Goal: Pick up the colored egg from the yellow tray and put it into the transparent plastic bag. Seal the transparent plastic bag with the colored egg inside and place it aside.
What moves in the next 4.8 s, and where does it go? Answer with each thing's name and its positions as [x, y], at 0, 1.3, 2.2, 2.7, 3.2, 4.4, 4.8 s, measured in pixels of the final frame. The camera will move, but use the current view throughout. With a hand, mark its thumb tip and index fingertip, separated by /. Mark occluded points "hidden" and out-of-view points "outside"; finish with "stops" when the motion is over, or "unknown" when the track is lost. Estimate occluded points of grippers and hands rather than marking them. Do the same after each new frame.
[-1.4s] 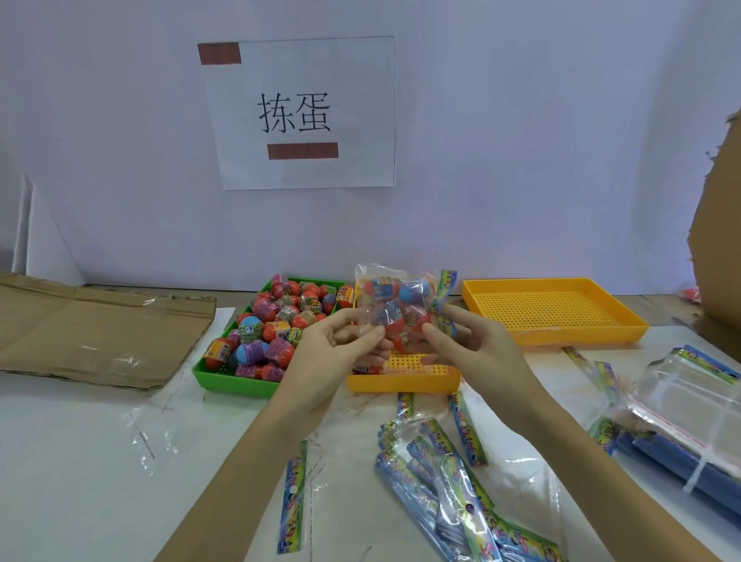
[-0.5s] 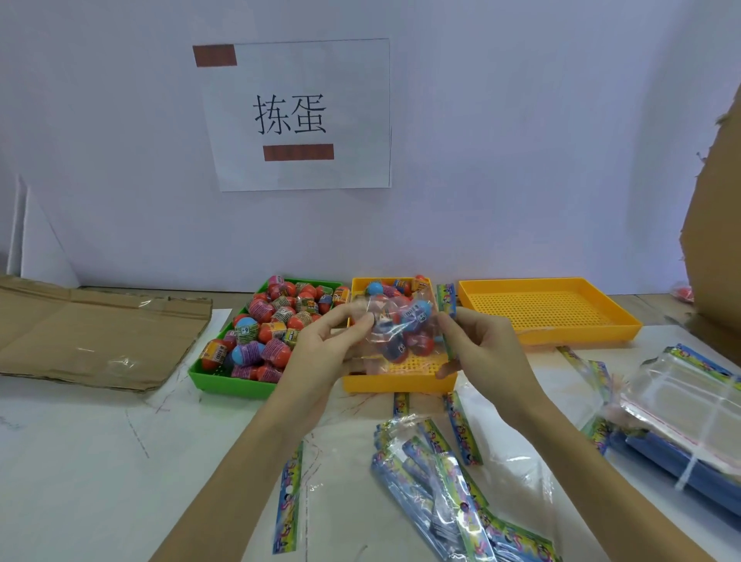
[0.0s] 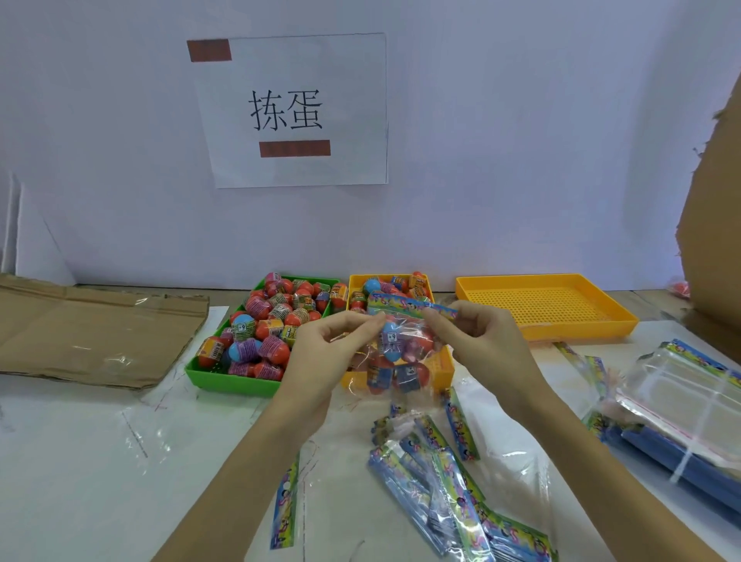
clear plastic bag of colored eggs: [401, 348] [373, 330] [381, 335] [376, 341] [466, 300] [444, 297] [434, 292]
left hand: [381, 316]/[388, 328] [337, 289]/[343, 300] [355, 304]/[353, 308] [346, 301]/[344, 299] [377, 327]/[378, 332] [466, 431]/[447, 415] [453, 408]/[444, 409]
right hand: [427, 309]/[427, 329] [400, 356]/[388, 345] [423, 324]/[413, 320] [406, 341]/[398, 332] [507, 282]/[514, 270] [453, 327]/[441, 305] [443, 302]/[438, 289]

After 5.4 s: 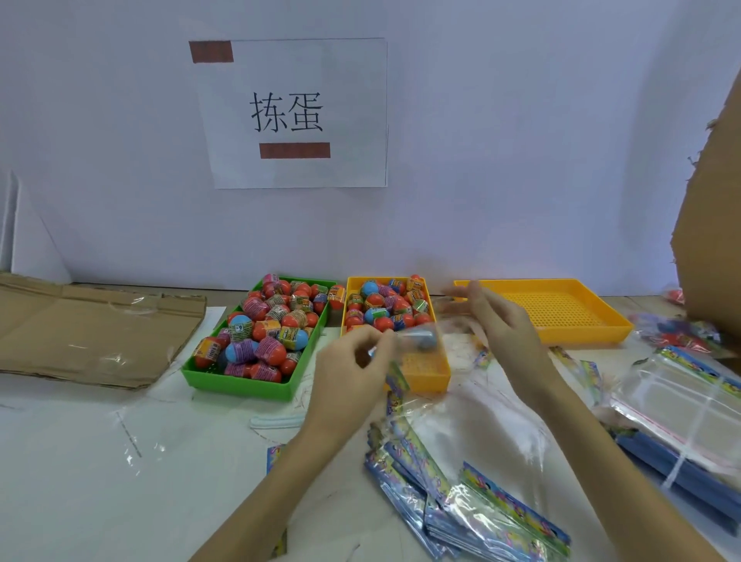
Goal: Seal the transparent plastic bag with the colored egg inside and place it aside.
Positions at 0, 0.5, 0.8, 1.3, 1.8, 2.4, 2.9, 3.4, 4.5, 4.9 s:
clear plastic bag with colorful header: [405, 353] [393, 322] [389, 331] [388, 326] [404, 337] [393, 329] [392, 330] [387, 333] [312, 304] [323, 310]
red egg with blue wrapper: [358, 365] [358, 365] [358, 365] [358, 365] [358, 365] [358, 365] [358, 365] [358, 365] [358, 365] [374, 348]
left hand: [390, 333]/[396, 362] [394, 327]/[373, 322] [373, 319]/[367, 341] [372, 318]/[367, 322] [374, 334]/[390, 327] [379, 318]/[365, 302] [390, 328]/[364, 286] [374, 317]/[367, 312] [324, 301]/[312, 292] [335, 307]/[319, 296]
right hand: [471, 285]/[442, 296] [432, 318]/[425, 318] [437, 308]/[421, 319] [440, 313]/[430, 313] [476, 284]/[414, 328] [426, 319]/[419, 301] [421, 327]/[405, 331] [421, 318]/[399, 322] [403, 327]/[385, 321] [367, 354]/[358, 344]

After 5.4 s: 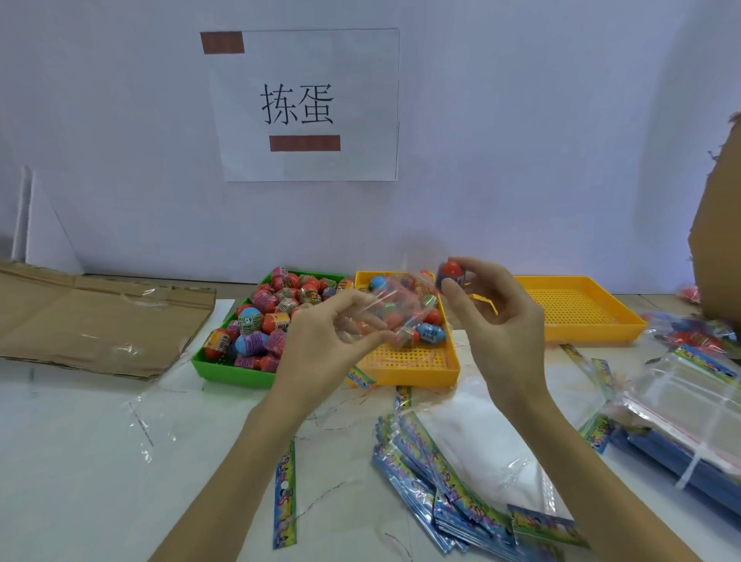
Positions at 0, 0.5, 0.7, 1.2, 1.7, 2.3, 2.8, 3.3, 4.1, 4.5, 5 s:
clear plastic bag with colorful header: [380, 319] [383, 327] [383, 329] [386, 334] [367, 333] [375, 331] [385, 340] [383, 340] [385, 351] [385, 345] [382, 352]
red egg with blue wrapper: [449, 275] [405, 303] [394, 316] [371, 337] hidden hidden hidden hidden [374, 338] [367, 327] [364, 335]
blue egg: [431, 333] hidden hidden hidden [428, 335] [417, 288] [399, 318] [391, 344] [405, 346] [402, 348] [388, 364]
left hand: [394, 333]/[381, 308] [414, 332]/[397, 304] [408, 332]/[394, 304] [398, 336]/[396, 317] [368, 307]/[356, 303] [386, 312]/[373, 299] [403, 334]/[396, 301] [394, 320]/[392, 309] [404, 345]/[395, 307] [395, 330]/[389, 300] [398, 338]/[394, 309]
right hand: [450, 285]/[456, 265] [418, 309]/[424, 289] [406, 324]/[410, 305] [401, 327]/[372, 337] [420, 335]/[420, 315] [426, 301]/[420, 276] [412, 322]/[399, 297] [394, 350]/[389, 327] [416, 322]/[413, 317] [403, 349]/[401, 330] [406, 342]/[403, 335]

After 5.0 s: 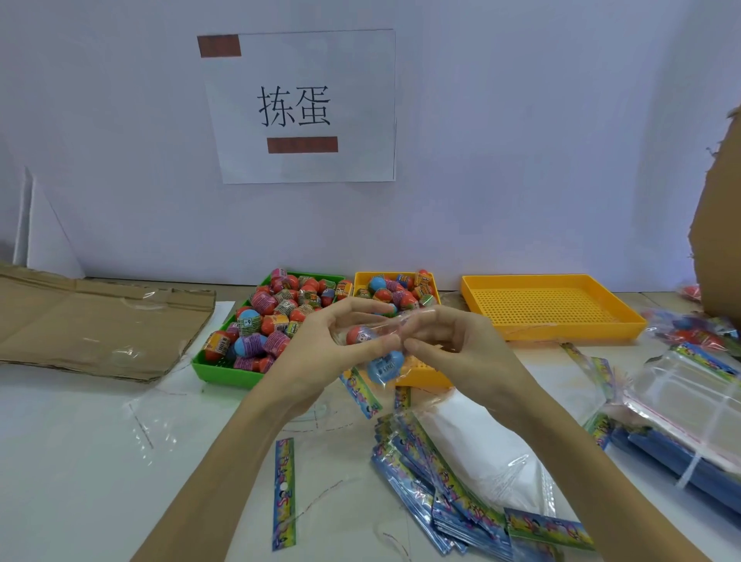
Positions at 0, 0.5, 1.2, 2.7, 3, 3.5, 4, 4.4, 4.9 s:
clear plastic bag with colorful header: [380, 352] [370, 327] [373, 321] [350, 315] [366, 330] [374, 336] [376, 347] [377, 340] [374, 353]
red egg with blue wrapper: [361, 336] [340, 327] [345, 333] [335, 343] hidden hidden hidden [362, 364] [356, 381]
blue egg: [386, 365] [364, 347] [375, 349] [362, 338] [372, 359] [376, 361] [375, 375] [391, 370] [384, 390]
red egg with olive patterned wrapper: [399, 344] [399, 344] [439, 281] [333, 299] [359, 320] [364, 322] [363, 333] [363, 341] [362, 353]
red egg with pink wrapper: hidden hidden hidden [418, 314] [409, 294] [401, 308] [391, 345] [393, 337] [392, 356]
left hand: [396, 339]/[392, 310] [377, 330]/[369, 312] [386, 342]/[368, 314] [360, 307]/[347, 289] [390, 331]/[377, 305] [392, 333]/[390, 293] [392, 331]/[393, 296] [385, 309]/[383, 308] [371, 310]/[383, 311]
right hand: [404, 342]/[401, 336] [425, 306]/[419, 290] [440, 288]/[457, 271] [405, 322]/[404, 311] [411, 310]/[416, 282] [409, 314]/[405, 289] [393, 338]/[390, 325] [411, 327]/[406, 319] [423, 306]/[421, 296]

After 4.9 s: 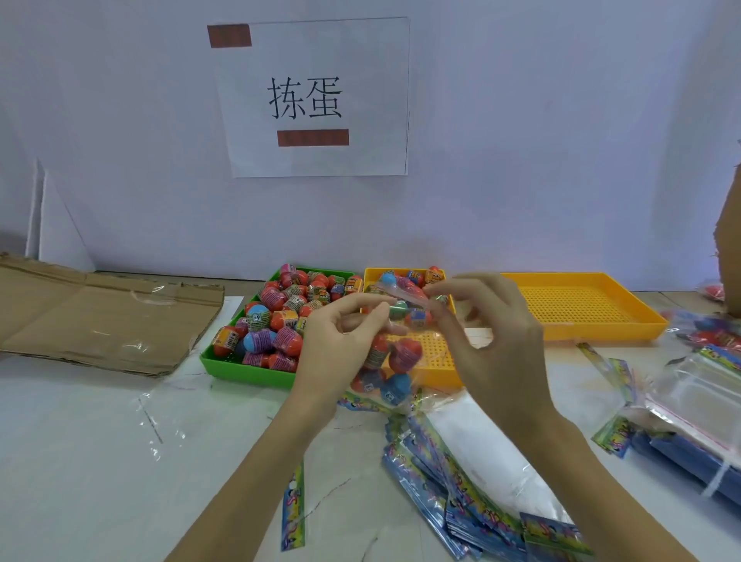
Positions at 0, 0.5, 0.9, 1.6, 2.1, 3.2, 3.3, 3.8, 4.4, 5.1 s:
clear plastic bag with colorful header: [386, 351] [407, 365] [408, 367] [408, 367] [406, 372] [378, 356] [378, 356] [384, 348] [411, 357] [405, 359]
red egg with blue wrapper: [367, 380] hidden hidden hidden hidden [357, 383] [357, 382] [371, 379] [399, 384] [392, 388]
blue egg: [396, 389] [407, 396] [405, 394] [405, 396] [401, 400] [385, 391] [386, 390] [402, 375] [428, 383] [422, 385]
red egg with olive patterned wrapper: [375, 351] hidden hidden [393, 368] hidden [367, 357] [367, 356] [374, 343] [398, 352] [390, 356]
red egg with pink wrapper: [404, 355] [420, 363] [420, 365] [421, 368] [420, 372] [396, 359] [396, 359] [399, 338] [424, 349] [419, 351]
left hand: [383, 307]/[395, 308] [409, 324]/[424, 316] [411, 330]/[424, 325] [408, 317]/[419, 318] [413, 322]/[422, 323] [365, 302]/[381, 308] [362, 301]/[379, 306] [350, 293]/[364, 295] [397, 322]/[401, 314] [379, 321]/[382, 317]
right hand: [437, 303]/[435, 293] [426, 315]/[425, 303] [428, 318]/[426, 308] [428, 318]/[426, 306] [431, 319]/[434, 320] [472, 291]/[450, 333] [459, 297]/[439, 344] [458, 295]/[423, 317] [435, 319]/[431, 322] [437, 329]/[434, 331]

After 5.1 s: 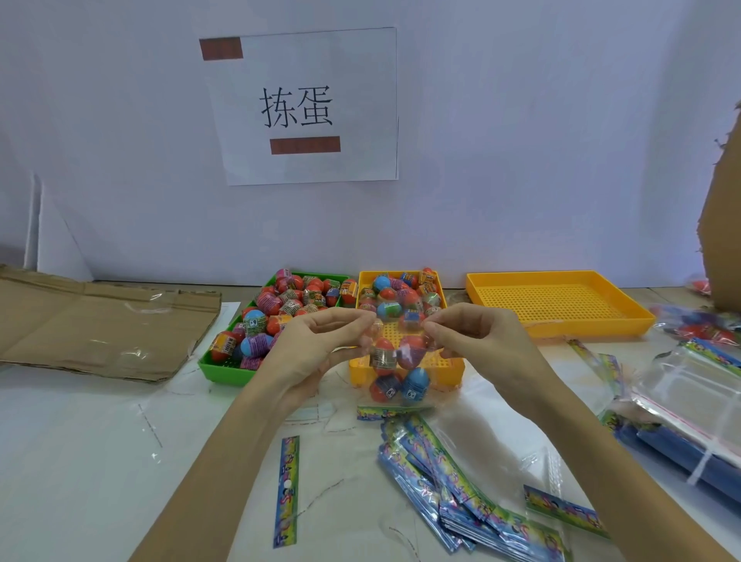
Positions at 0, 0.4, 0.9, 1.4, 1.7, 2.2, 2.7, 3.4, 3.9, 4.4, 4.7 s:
clear plastic bag with colorful header: [398, 359] [406, 365] [400, 367] [405, 362] [405, 359] [402, 357] [396, 361] [396, 391] [383, 376] [393, 359] [388, 349]
red egg with blue wrapper: [386, 387] [394, 390] [389, 388] [395, 382] [393, 375] [391, 372] [386, 381] [383, 408] [370, 394] [393, 377] [394, 363]
blue egg: [415, 384] [423, 385] [418, 382] [424, 376] [421, 373] [419, 369] [414, 377] [412, 396] [397, 378] [405, 348] [401, 335]
red egg with olive patterned wrapper: [383, 356] [388, 359] [383, 355] [388, 351] [387, 349] [386, 344] [378, 353] [372, 381] [369, 372] [366, 364] [365, 357]
red egg with pink wrapper: [411, 351] [416, 353] [411, 350] [416, 347] [414, 346] [413, 341] [405, 348] [395, 372] [376, 362] [375, 341] [373, 332]
left hand: [371, 322]/[375, 318] [380, 324]/[380, 321] [373, 332]/[370, 330] [368, 329]/[371, 317] [357, 330]/[370, 319] [373, 323]/[371, 313] [385, 327]/[383, 304] [419, 346]/[418, 324] [399, 333]/[391, 330] [388, 313]/[381, 319] [376, 305]/[373, 307]
right hand: [428, 328]/[426, 331] [435, 327]/[430, 326] [436, 322]/[427, 316] [442, 321]/[433, 311] [445, 326]/[438, 321] [434, 326]/[431, 318] [428, 327]/[424, 319] [440, 321]/[421, 317] [442, 321]/[441, 350] [437, 314]/[423, 350] [424, 323]/[419, 329]

